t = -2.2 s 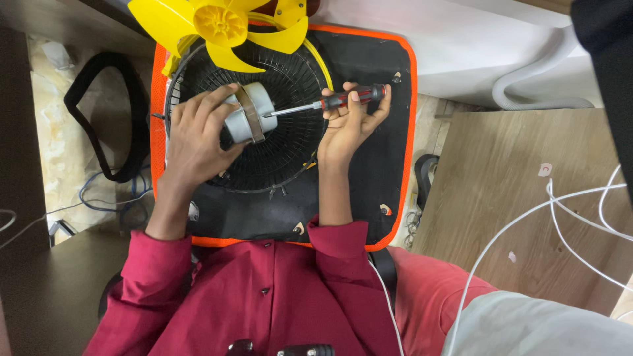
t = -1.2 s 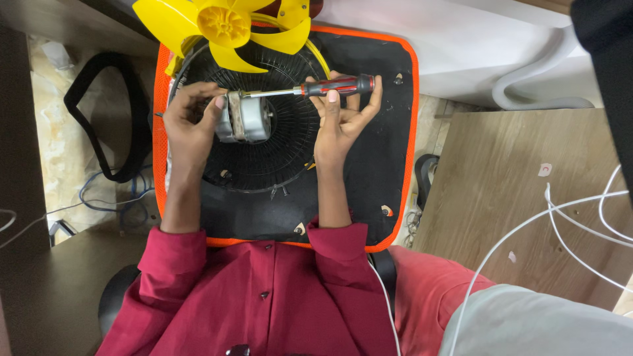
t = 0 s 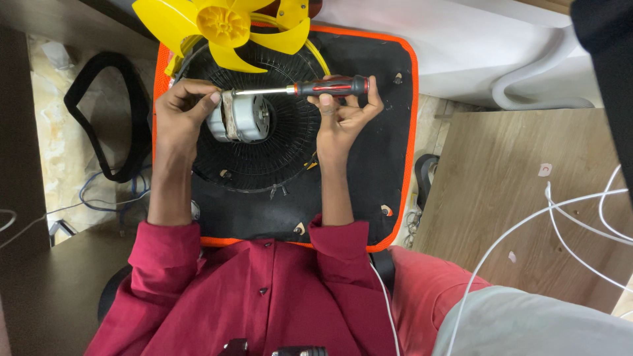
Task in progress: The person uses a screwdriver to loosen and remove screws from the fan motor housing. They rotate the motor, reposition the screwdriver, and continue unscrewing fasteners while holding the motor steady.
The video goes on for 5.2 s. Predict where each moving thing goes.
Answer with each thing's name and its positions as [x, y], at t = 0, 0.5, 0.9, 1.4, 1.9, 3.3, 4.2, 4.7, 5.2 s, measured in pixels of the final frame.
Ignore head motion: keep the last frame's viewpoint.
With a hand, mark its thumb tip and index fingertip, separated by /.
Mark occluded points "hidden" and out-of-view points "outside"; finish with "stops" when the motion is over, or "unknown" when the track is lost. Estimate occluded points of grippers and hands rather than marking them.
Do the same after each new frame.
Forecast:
red and black screwdriver: [309, 88] [312, 92] [316, 92] [332, 96] [333, 97] [316, 93] [308, 91] stops
left hand: [217, 97]/[214, 90] [222, 100]/[220, 95] [224, 94]/[223, 88] [212, 91]/[228, 98] [209, 94]/[216, 101] [228, 79]/[230, 75] [215, 85]/[223, 83] stops
right hand: [324, 94]/[370, 75] [329, 95]/[373, 79] [333, 92]/[376, 79] [353, 103]/[398, 97] [355, 103]/[398, 96] [336, 95]/[378, 83] [325, 98]/[370, 83] stops

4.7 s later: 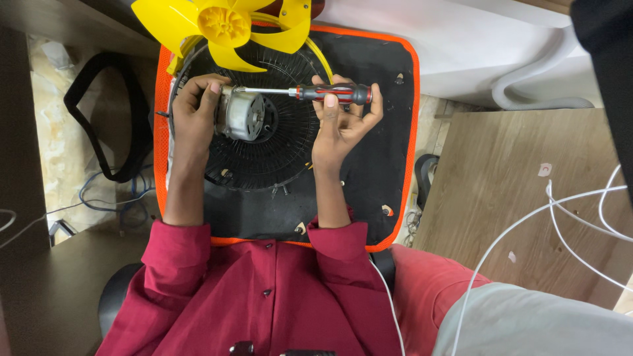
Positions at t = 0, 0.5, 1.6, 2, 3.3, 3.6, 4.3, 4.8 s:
silver fan motor: [240, 115] [241, 115] [233, 119] [229, 122] [237, 119] [229, 132] [237, 120] [243, 119]
red and black screwdriver: [311, 92] [311, 92] [299, 90] [292, 94] [310, 95] [321, 93] [320, 94] [317, 95]
left hand: [217, 83]/[225, 83] [216, 82]/[225, 83] [209, 93]/[216, 89] [203, 94]/[211, 93] [217, 93]/[217, 87] [229, 142]/[224, 100] [250, 150]/[234, 98] [218, 96]/[216, 87]
right hand: [329, 98]/[372, 83] [329, 98]/[372, 81] [318, 99]/[362, 76] [308, 102]/[356, 80] [330, 102]/[369, 93] [347, 100]/[384, 93] [350, 103]/[385, 93] [342, 101]/[380, 90]

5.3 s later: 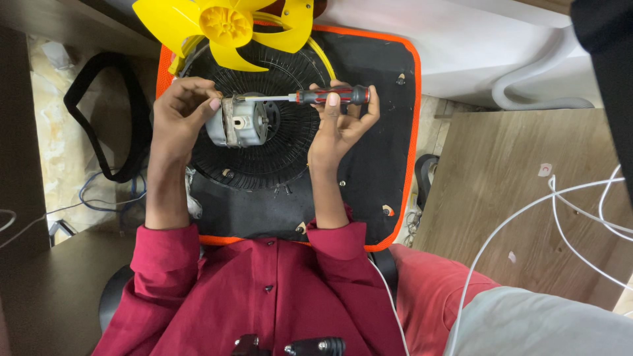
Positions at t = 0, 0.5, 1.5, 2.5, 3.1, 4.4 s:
right hand: [332, 98]/[369, 85] [333, 99]/[370, 84] [316, 98]/[361, 88] [323, 100]/[369, 84] [315, 102]/[363, 82] [326, 97]/[366, 83]

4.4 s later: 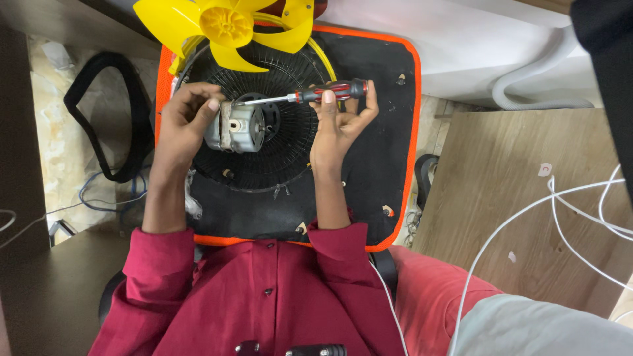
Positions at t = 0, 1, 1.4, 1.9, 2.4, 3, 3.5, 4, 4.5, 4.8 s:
silver fan motor: [234, 128] [244, 115] [243, 117] [249, 115] [242, 110] [248, 111] [247, 113] stops
red and black screwdriver: [308, 95] [323, 96] [319, 97] [316, 94] [320, 93] [319, 92] [318, 90] stops
left hand: [216, 102]/[216, 90] [257, 142]/[241, 98] [218, 107]/[220, 96] [226, 105]/[223, 89] [220, 91]/[212, 66] [230, 92]/[227, 78] stops
right hand: [326, 97]/[367, 83] [351, 101]/[386, 87] [344, 102]/[383, 86] [339, 101]/[378, 85] [342, 99]/[384, 87] [339, 96]/[380, 85] [338, 95]/[380, 86] [335, 94]/[379, 81] stops

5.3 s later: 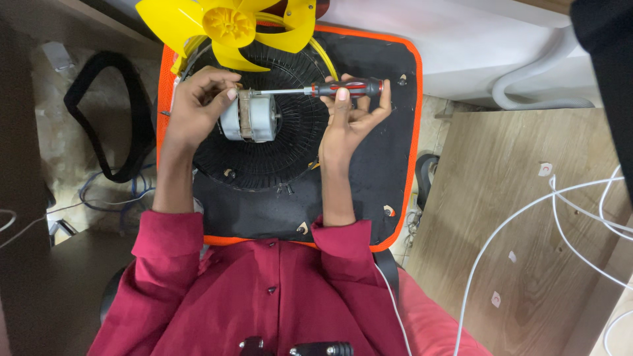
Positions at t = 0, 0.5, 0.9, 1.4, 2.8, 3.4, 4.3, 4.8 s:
silver fan motor: [248, 116] [250, 111] [244, 101] [245, 115] [244, 117] [241, 119] [249, 121] [224, 98]
red and black screwdriver: [321, 90] [328, 92] [332, 93] [317, 95] [317, 91] [314, 94] [325, 98] [326, 104]
left hand: [236, 94]/[237, 81] [259, 140]/[242, 82] [252, 126]/[240, 84] [213, 95]/[221, 82] [231, 91]/[231, 91] [229, 95]/[232, 92] [252, 159]/[244, 88] [187, 89]/[229, 91]
right hand: [341, 92]/[384, 80] [348, 98]/[390, 90] [354, 98]/[394, 91] [338, 102]/[382, 90] [339, 98]/[380, 82] [333, 100]/[376, 86] [347, 105]/[388, 96] [356, 107]/[391, 95]

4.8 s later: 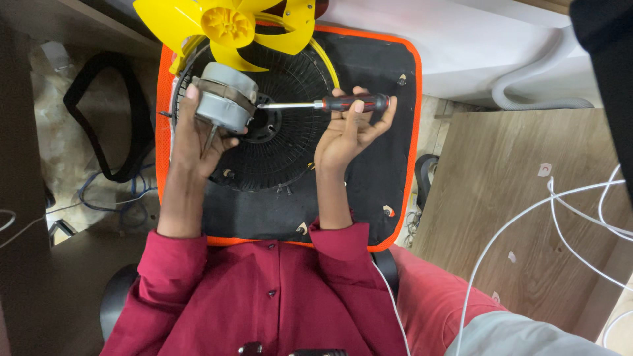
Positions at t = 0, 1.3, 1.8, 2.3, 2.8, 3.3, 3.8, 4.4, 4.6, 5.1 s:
silver fan motor: [226, 97] [204, 108] [203, 102] [247, 105] [257, 109] [265, 100] [268, 101] [271, 100] [271, 102] [276, 99]
red and black screwdriver: [328, 104] [319, 120] [293, 128] [293, 165] stops
left hand: [190, 87]/[232, 90] [217, 127]/[176, 81] [214, 118]/[177, 82] [242, 117]/[228, 83] [189, 134]/[163, 112] [158, 126]/[170, 113] [182, 131]/[177, 113] [182, 129]/[182, 108] [191, 121]/[198, 109] [214, 130]/[217, 121]
right hand: [358, 106]/[393, 95] [319, 95]/[342, 76] [278, 109]/[287, 78] [240, 146]/[247, 85] [254, 142]/[256, 88] [254, 135]/[278, 78] [256, 135]/[284, 76] [258, 133]/[289, 75] stops

